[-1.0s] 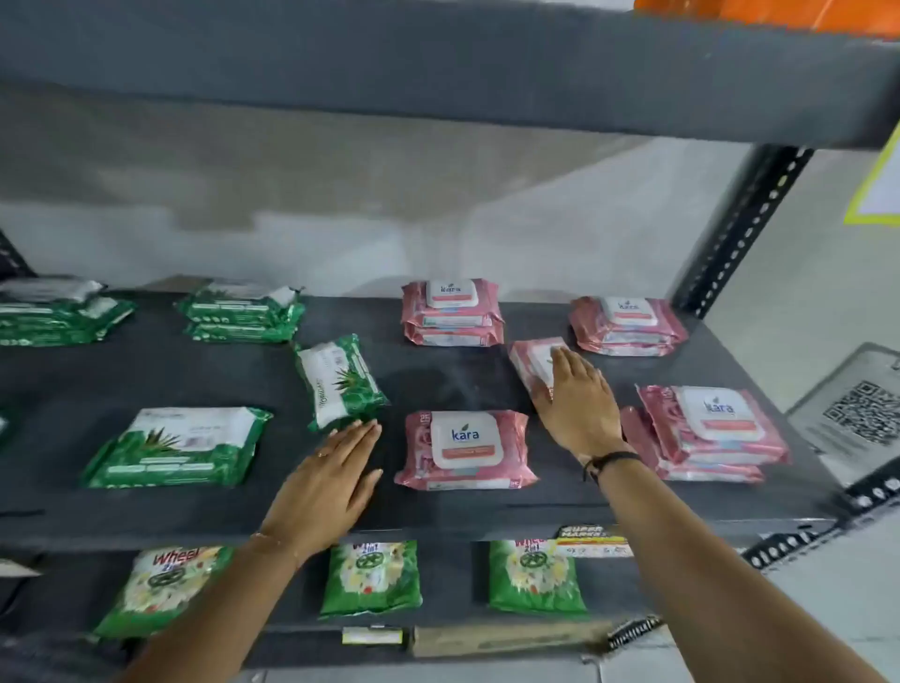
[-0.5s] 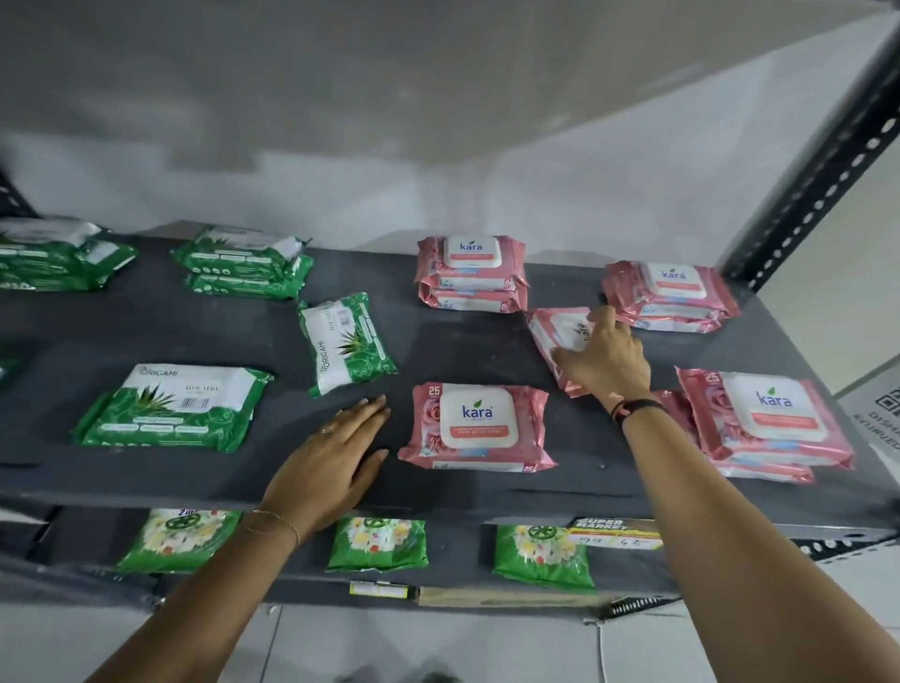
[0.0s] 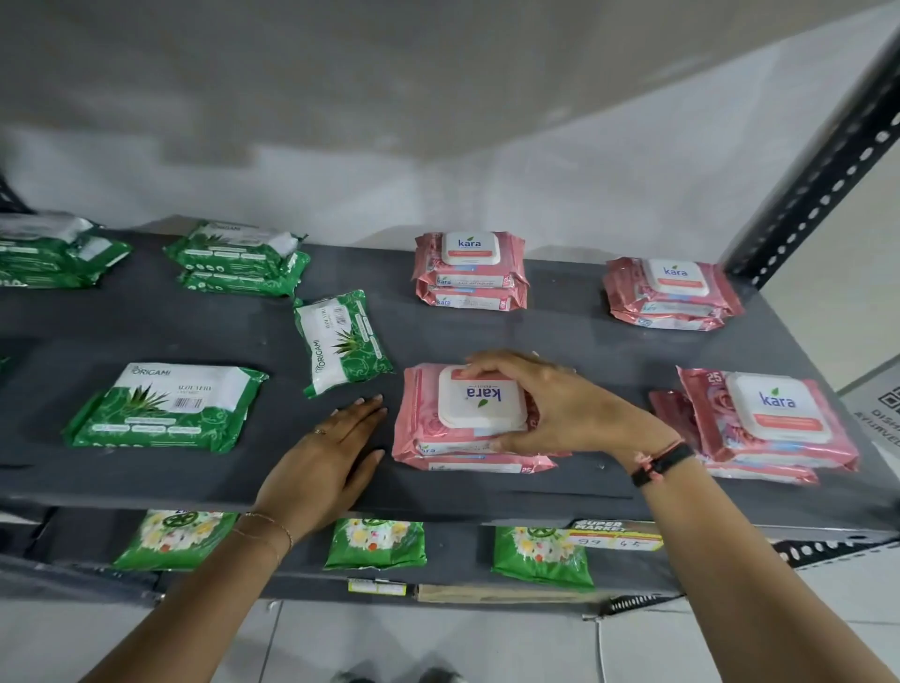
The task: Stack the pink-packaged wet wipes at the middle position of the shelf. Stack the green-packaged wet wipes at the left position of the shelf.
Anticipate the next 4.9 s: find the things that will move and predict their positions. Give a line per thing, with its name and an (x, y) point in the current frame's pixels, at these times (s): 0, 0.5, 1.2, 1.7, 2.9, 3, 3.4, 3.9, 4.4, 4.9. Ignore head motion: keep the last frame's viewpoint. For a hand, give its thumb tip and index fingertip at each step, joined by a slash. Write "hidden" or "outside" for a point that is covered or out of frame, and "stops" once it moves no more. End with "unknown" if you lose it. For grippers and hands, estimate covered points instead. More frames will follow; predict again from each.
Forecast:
pink Kara wet wipes pack: (474, 406) (484, 419) (470, 406) (471, 401) (433, 399) stops
green Origami wet wipes pack: (340, 341) (340, 341) (340, 341) (340, 341) (299, 340) (240, 345) (123, 387) (109, 393) (113, 389) (116, 387)
left hand: (389, 440)/(380, 413) (388, 439)/(380, 409) (389, 442)/(382, 408) (388, 440)/(382, 406) (100, 443)/(102, 397) (96, 443)/(101, 395) (94, 443)/(106, 395) (91, 443)/(101, 396) (91, 443)/(106, 399) (91, 445)/(106, 392)
right hand: (490, 445)/(463, 370) (488, 395)/(470, 371) (465, 449)/(473, 359) (458, 448)/(466, 353) (278, 352)/(321, 309) (225, 366)/(256, 299) (126, 424)/(118, 348) (117, 377)/(113, 351) (161, 409)/(102, 349) (134, 427)/(144, 330)

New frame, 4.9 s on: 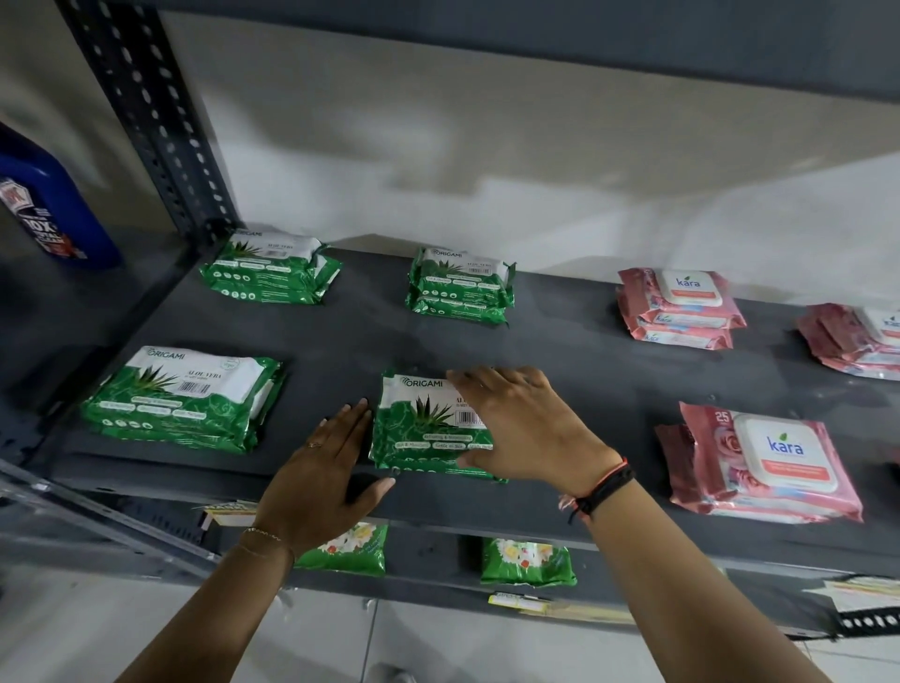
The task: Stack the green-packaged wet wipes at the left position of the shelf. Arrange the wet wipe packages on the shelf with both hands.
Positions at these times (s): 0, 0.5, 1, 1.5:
left hand: (394, 468)/(369, 412) (370, 423)/(345, 358) (530, 387)/(468, 338) (519, 392)/(469, 337)
right hand: (451, 457)/(445, 362) (509, 429)/(526, 341) (747, 418)/(732, 386) (746, 416)/(725, 393)

